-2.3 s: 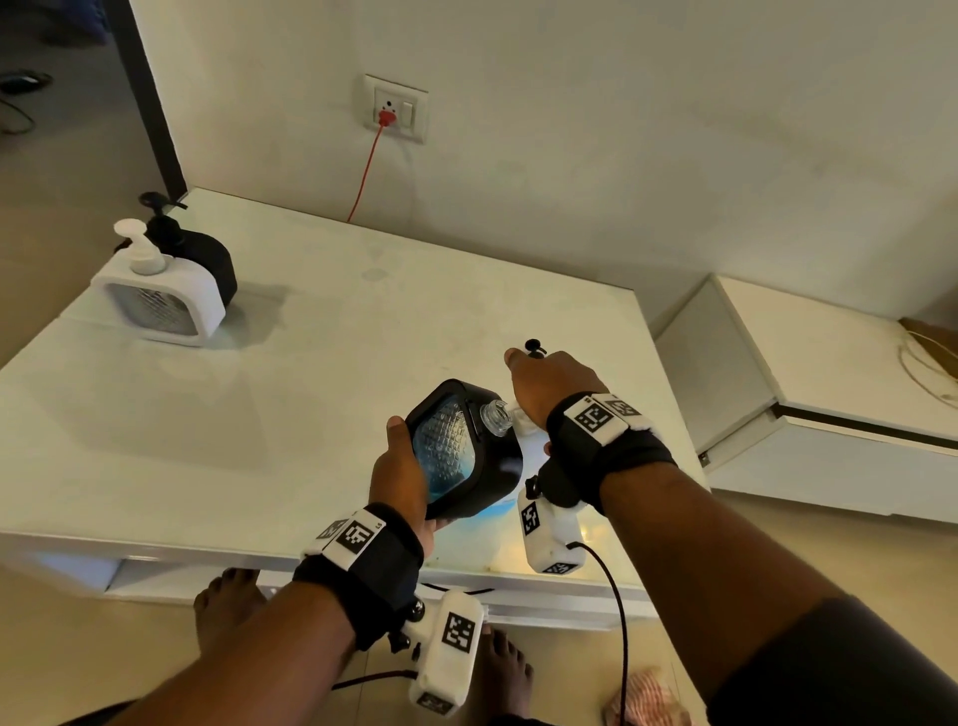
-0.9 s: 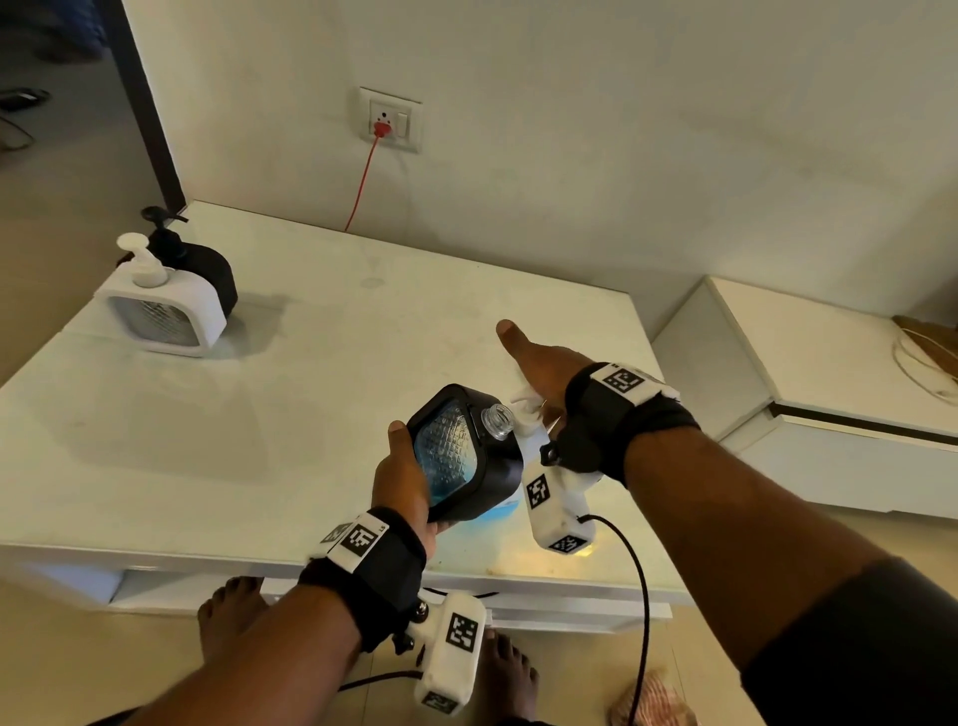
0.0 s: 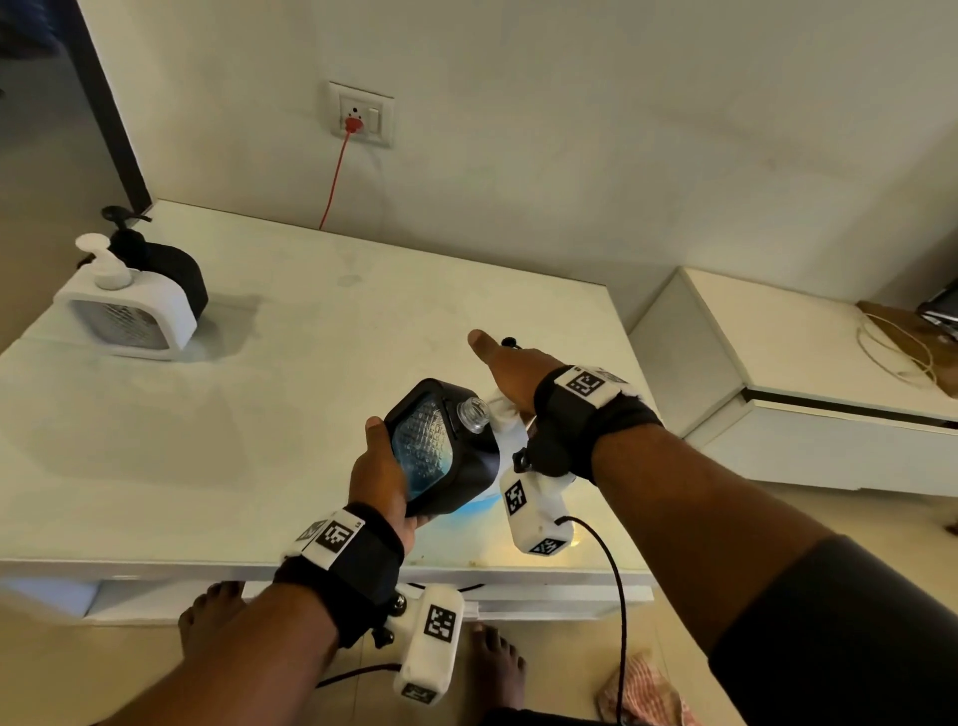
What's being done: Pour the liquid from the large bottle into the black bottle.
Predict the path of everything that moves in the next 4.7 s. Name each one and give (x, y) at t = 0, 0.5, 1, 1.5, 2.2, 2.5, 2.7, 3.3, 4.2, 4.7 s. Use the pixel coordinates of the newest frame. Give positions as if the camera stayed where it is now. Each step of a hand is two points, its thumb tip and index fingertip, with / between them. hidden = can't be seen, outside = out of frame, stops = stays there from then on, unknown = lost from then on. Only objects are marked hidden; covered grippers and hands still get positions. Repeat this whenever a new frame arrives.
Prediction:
right hand: (476, 326)/(496, 378) (471, 336)/(495, 386) (473, 319)/(489, 382) (474, 340)/(496, 368) (470, 325)/(480, 386) (487, 346)/(504, 370) (474, 331)/(495, 383) (487, 349)/(496, 369) (487, 349)/(495, 379) (476, 318)/(487, 381)

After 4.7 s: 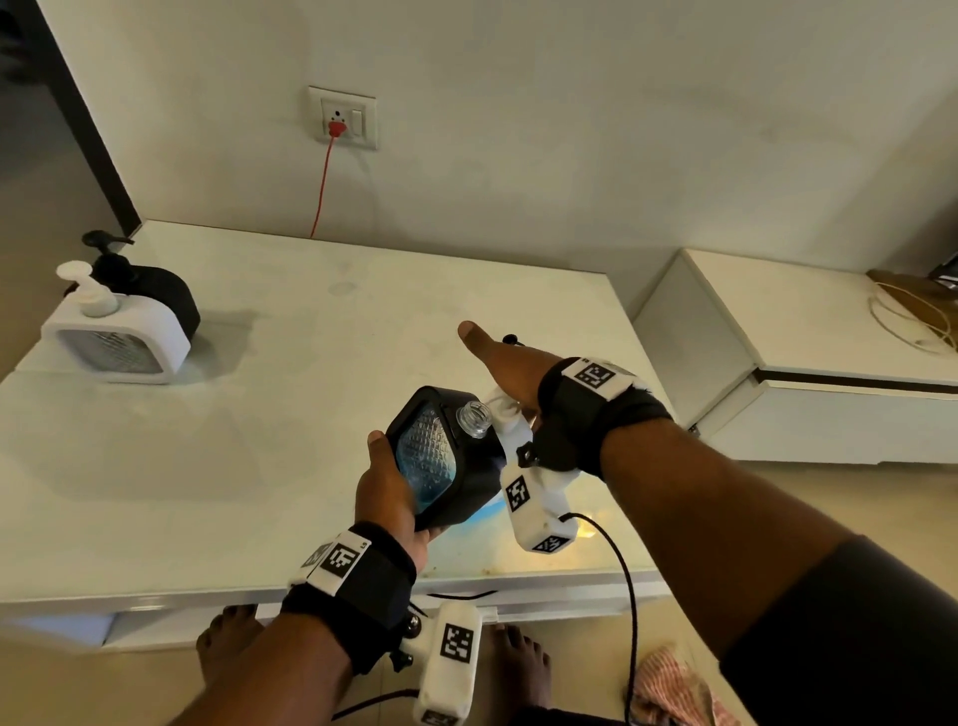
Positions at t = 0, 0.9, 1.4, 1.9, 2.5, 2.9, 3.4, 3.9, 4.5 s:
right hand: (473, 320)/(490, 384) (471, 323)/(500, 390) (480, 342)/(512, 371) (469, 324)/(485, 388) (466, 308)/(494, 383) (481, 337)/(500, 385) (472, 311)/(487, 374) (474, 333)/(513, 371) (476, 340)/(518, 359)

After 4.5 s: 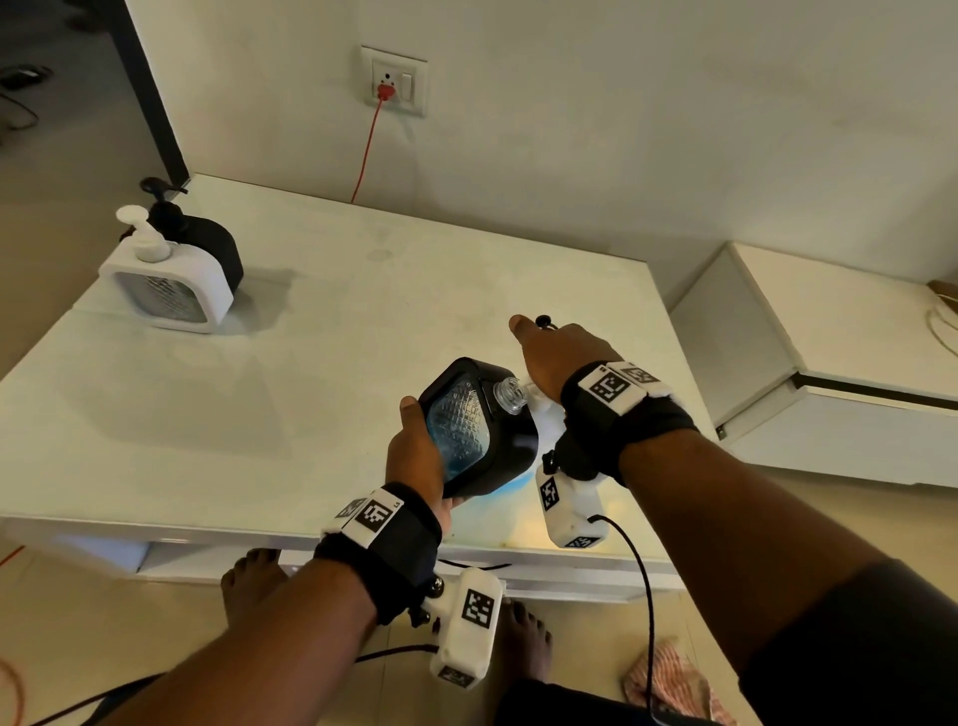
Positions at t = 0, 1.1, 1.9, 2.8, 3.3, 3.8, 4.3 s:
right hand: (514, 314)/(553, 338) (516, 303)/(549, 343) (509, 299)/(535, 361) (512, 302)/(531, 370) (537, 329)/(538, 355) (514, 293)/(519, 363) (530, 319)/(552, 345)

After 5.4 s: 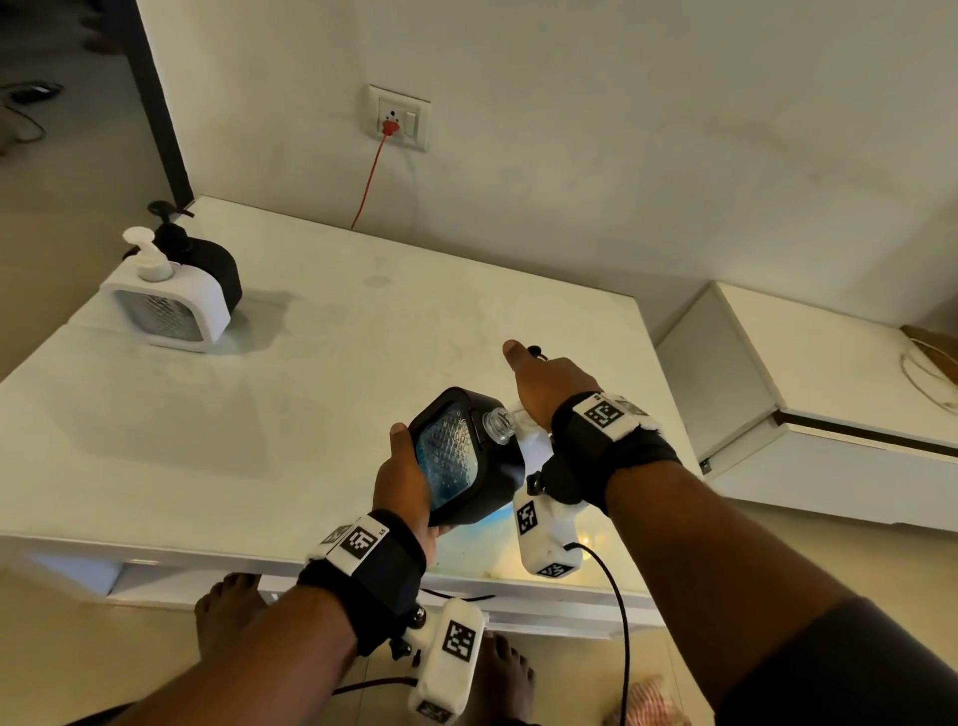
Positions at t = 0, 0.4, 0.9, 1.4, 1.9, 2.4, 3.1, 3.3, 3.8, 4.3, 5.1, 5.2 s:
right hand: (508, 338)/(535, 376) (504, 334)/(517, 399) (522, 356)/(531, 370) (525, 360)/(521, 375) (528, 355)/(537, 370) (515, 326)/(517, 369) (514, 352)/(529, 381) (507, 330)/(507, 391) (506, 337)/(524, 368) (510, 350)/(539, 375) (512, 343)/(525, 375) (516, 345)/(536, 379)

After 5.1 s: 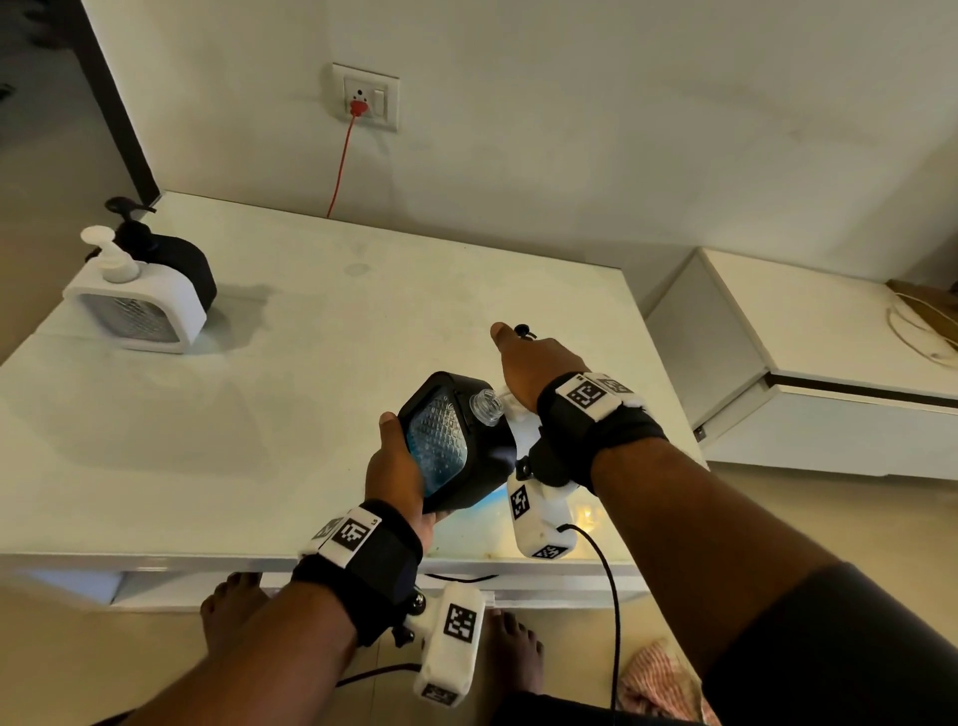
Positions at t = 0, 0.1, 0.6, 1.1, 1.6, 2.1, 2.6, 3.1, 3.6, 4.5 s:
right hand: (496, 321)/(512, 354) (501, 323)/(524, 357) (491, 309)/(507, 349) (517, 344)/(519, 368) (485, 312)/(506, 376) (502, 339)/(512, 361) (487, 309)/(500, 372) (504, 337)/(514, 354) (491, 318)/(504, 373) (488, 281)/(512, 350)

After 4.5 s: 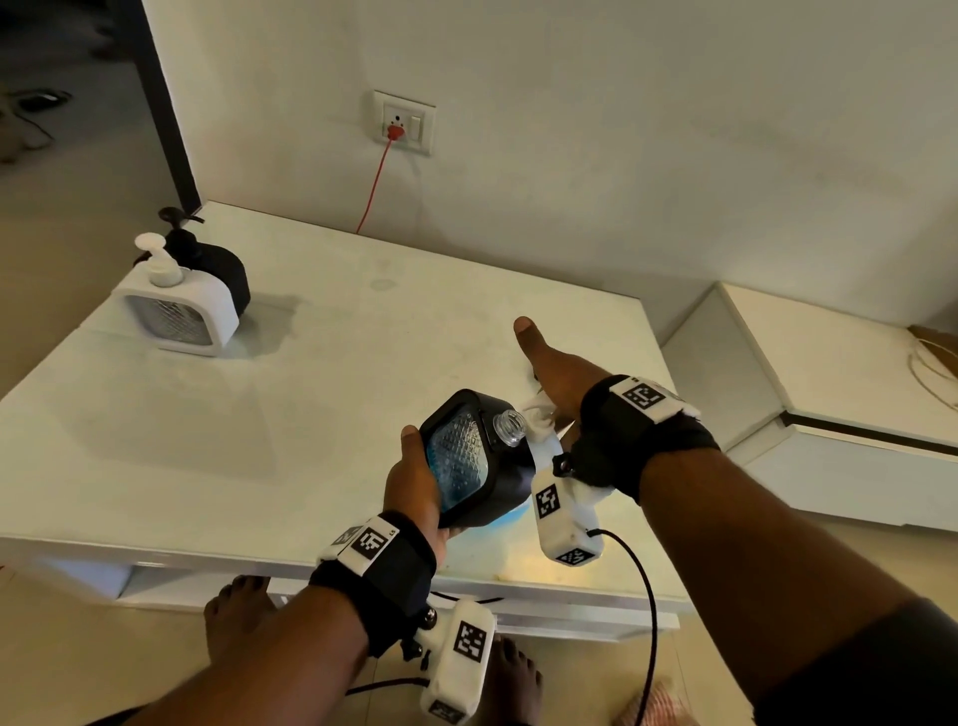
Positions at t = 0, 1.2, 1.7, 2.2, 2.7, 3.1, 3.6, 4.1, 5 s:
right hand: (515, 308)/(532, 374) (510, 324)/(523, 388) (504, 329)/(522, 403) (509, 341)/(529, 388) (507, 331)/(514, 392) (510, 343)/(534, 384) (518, 324)/(527, 366) (510, 339)/(533, 388) (508, 331)/(532, 370)

